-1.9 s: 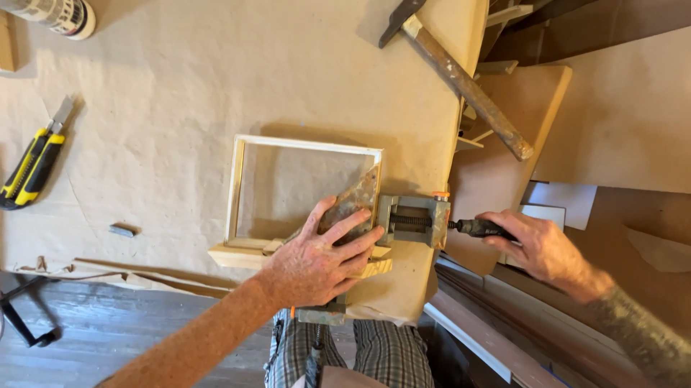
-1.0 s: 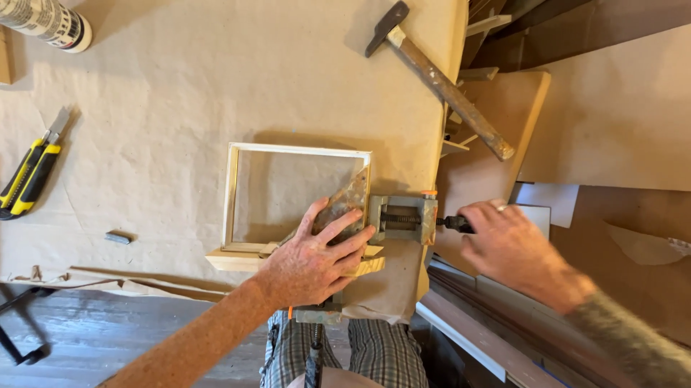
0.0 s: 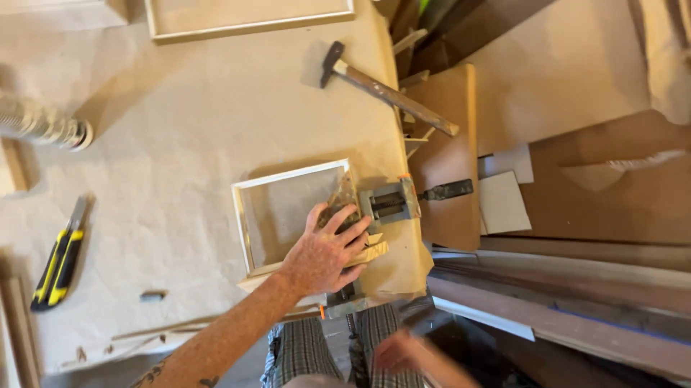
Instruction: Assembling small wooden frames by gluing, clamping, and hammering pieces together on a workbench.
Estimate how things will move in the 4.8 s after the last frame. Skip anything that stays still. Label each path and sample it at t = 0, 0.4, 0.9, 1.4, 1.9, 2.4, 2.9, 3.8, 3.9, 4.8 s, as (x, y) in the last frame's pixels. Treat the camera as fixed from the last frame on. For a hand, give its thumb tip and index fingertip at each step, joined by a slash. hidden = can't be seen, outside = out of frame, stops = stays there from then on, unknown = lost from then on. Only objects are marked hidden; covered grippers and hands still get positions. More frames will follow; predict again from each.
paint-stained triangular block: (342, 203) (343, 202) (349, 202) (338, 222) (338, 222) (338, 222) (338, 222) (338, 222) (338, 222) (345, 202)
small wooden frame: (298, 216) (295, 214) (300, 213) (302, 216) (304, 216) (299, 219) (303, 213) (304, 212) (310, 213) (333, 215)
mitered wooden strip: (270, 279) (270, 279) (270, 279) (319, 268) (303, 272) (309, 272) (318, 271) (332, 268) (338, 268) (348, 278)
black clamp screw handle: (358, 364) (359, 351) (369, 365) (370, 372) stops
left hand: (366, 269)/(364, 238) (366, 268)/(364, 234) (369, 267)/(367, 234) (272, 265)/(272, 256) (275, 264)/(265, 267) (276, 267)/(265, 270) (279, 268)/(267, 270) (281, 266)/(275, 268) (287, 262)/(288, 258) (343, 270)/(379, 243)
right hand: (401, 328)/(384, 343) (347, 343)/(353, 365) (351, 357)/(373, 339) (323, 287)/(370, 254) (331, 281)/(356, 257) (337, 282)/(357, 258) (336, 287)/(358, 260) (338, 286)/(360, 259) (337, 286)/(359, 259) (332, 289)/(362, 257)

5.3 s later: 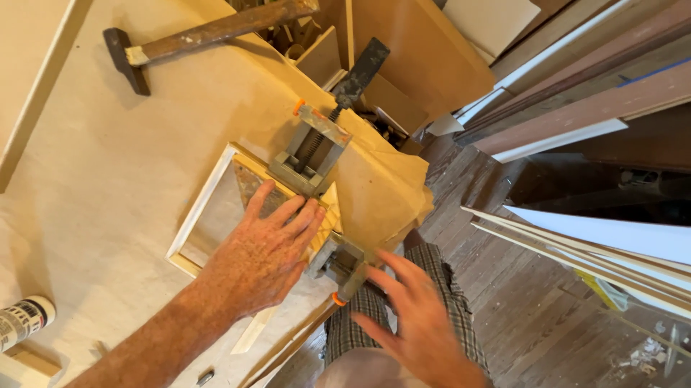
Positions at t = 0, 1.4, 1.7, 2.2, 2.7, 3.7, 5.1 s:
paint-stained triangular block: (257, 192) (266, 188) (264, 186) (264, 190) (281, 213) stops
black clamp screw handle: (362, 71) (362, 71) (362, 71) (362, 71) (362, 71) (383, 72) (384, 76)
black clamp screw handle: hidden (405, 302) (404, 298) (417, 319) (417, 312) (418, 303) (405, 322)
gray strip of brad nails: (205, 377) (205, 377) (205, 377) (205, 377) (205, 377) (205, 377) outside
left hand: (306, 263)/(322, 208) (310, 262)/(320, 215) (312, 260)/(323, 212) (315, 255)/(320, 213) (252, 297)/(245, 226) (427, 266)/(429, 284) outside
right hand: (354, 314)/(366, 271) (391, 317)/(416, 317) (387, 323)/(413, 322) (343, 249)/(339, 188) (317, 325)/(313, 262) (378, 99)/(388, 66) outside

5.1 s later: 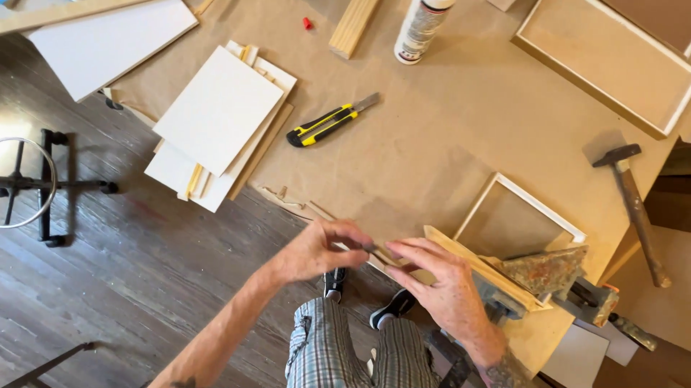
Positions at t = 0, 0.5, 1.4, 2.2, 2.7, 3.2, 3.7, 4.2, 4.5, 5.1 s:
wooden-handled hammer: (633, 200) (633, 200) (633, 200) (633, 200) (633, 200) (633, 200) (633, 200) (633, 200) (633, 200) outside
gray strip of brad nails: (373, 250) (353, 260) hidden (369, 200) stops
single small brad nail: hidden hidden (442, 260) (587, 383) outside (572, 374) (553, 307) (548, 306) hidden hidden
left hand: (365, 258)/(374, 248) (349, 264)/(359, 258) (354, 211)/(358, 205) outside/(575, 381) (570, 387)/outside outside (549, 311)/(548, 314) (546, 304)/(542, 311) stops
right hand: (387, 273)/(387, 247) (355, 267)/(351, 255) (446, 268)/(444, 261) outside/(595, 387) outside (579, 381)/(569, 373) (556, 308)/(551, 299) (549, 307)/(548, 300) (630, 278)/(631, 271) outside

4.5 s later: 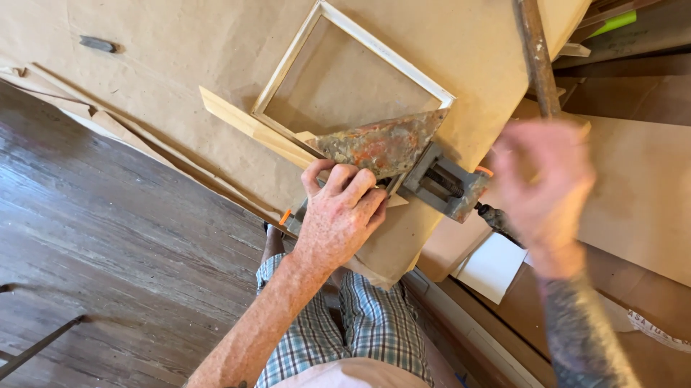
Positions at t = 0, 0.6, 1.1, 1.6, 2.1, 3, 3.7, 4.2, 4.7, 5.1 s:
wooden-handled hammer: (537, 48) (614, 91) (456, 278) (437, 275) (432, 277) (428, 267) (461, 284) (450, 288) (437, 278) (436, 272)
right hand: (491, 147)/(495, 139) (584, 169)/(580, 155) (458, 344)/(472, 306) (442, 339)/(455, 300) (437, 339)/(452, 301) (434, 334)/(448, 293) (453, 363)/(475, 316) (445, 364)/(463, 318) (438, 348)/(452, 304) (438, 339)/(452, 297)

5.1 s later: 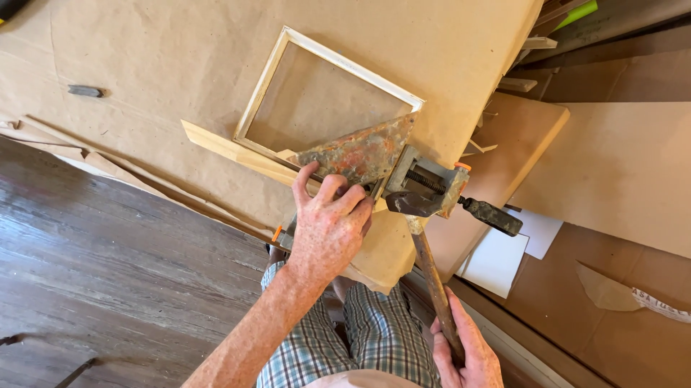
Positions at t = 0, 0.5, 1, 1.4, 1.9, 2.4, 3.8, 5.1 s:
wooden-handled hammer: (430, 269) (420, 269) (427, 271) (422, 270) (443, 282) (471, 299) (465, 295) (490, 271)
left hand: (363, 195)/(363, 205) (360, 199)/(363, 206) (359, 198)/(361, 208) (359, 199)/(361, 207) (360, 209)/(362, 199) (362, 217)/(363, 139) (355, 215)/(356, 139) (362, 217)/(362, 136)
right hand: (439, 336)/(447, 292) (435, 332)/(445, 290) (439, 334)/(448, 293) (436, 333)/(445, 291) (455, 347)/(467, 306) (477, 368)/(473, 343) (446, 344)/(441, 329) (481, 329)/(476, 313)

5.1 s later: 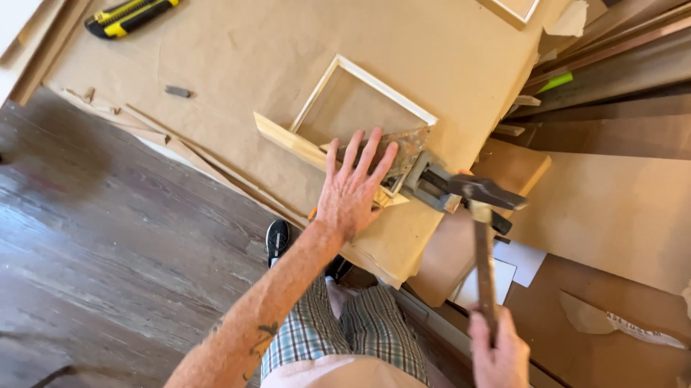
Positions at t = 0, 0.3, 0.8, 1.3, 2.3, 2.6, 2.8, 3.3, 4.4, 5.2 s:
wooden-handled hammer: (485, 264) (540, 174) (486, 88) (487, 95) stops
paint-stained triangular block: (399, 153) (399, 153) (399, 153) (399, 153) (399, 153) (399, 153) (399, 153) (399, 153) (396, 151) (284, 34)
black clamp screw handle: (497, 221) (497, 221) (497, 221) (474, 209) (481, 221) (484, 220) (486, 222) (487, 222) (488, 220) (479, 204)
black clamp screw handle: hidden (308, 268) (308, 268) (304, 274) (291, 289) (293, 289) (294, 290) (293, 291) (305, 283) (305, 283)
left hand: (382, 214)/(393, 144) (391, 229)/(397, 188) (340, 283)/(312, 286) (323, 268)/(308, 287) (310, 295)/(283, 276) (285, 280)/(311, 294) (292, 283)/(306, 287) (288, 280)/(307, 293) (386, 186)/(384, 130) (344, 170)/(349, 155)
right hand: (476, 314)/(472, 302) (548, 226)/(548, 216) (506, 146)/(515, 127) (455, 221)/(461, 223) (498, 206)/(469, 239) (486, 231)/(481, 220) (484, 231)/(490, 217) (481, 235)/(494, 222) (485, 226)/(483, 217) (435, 126)/(444, 116)

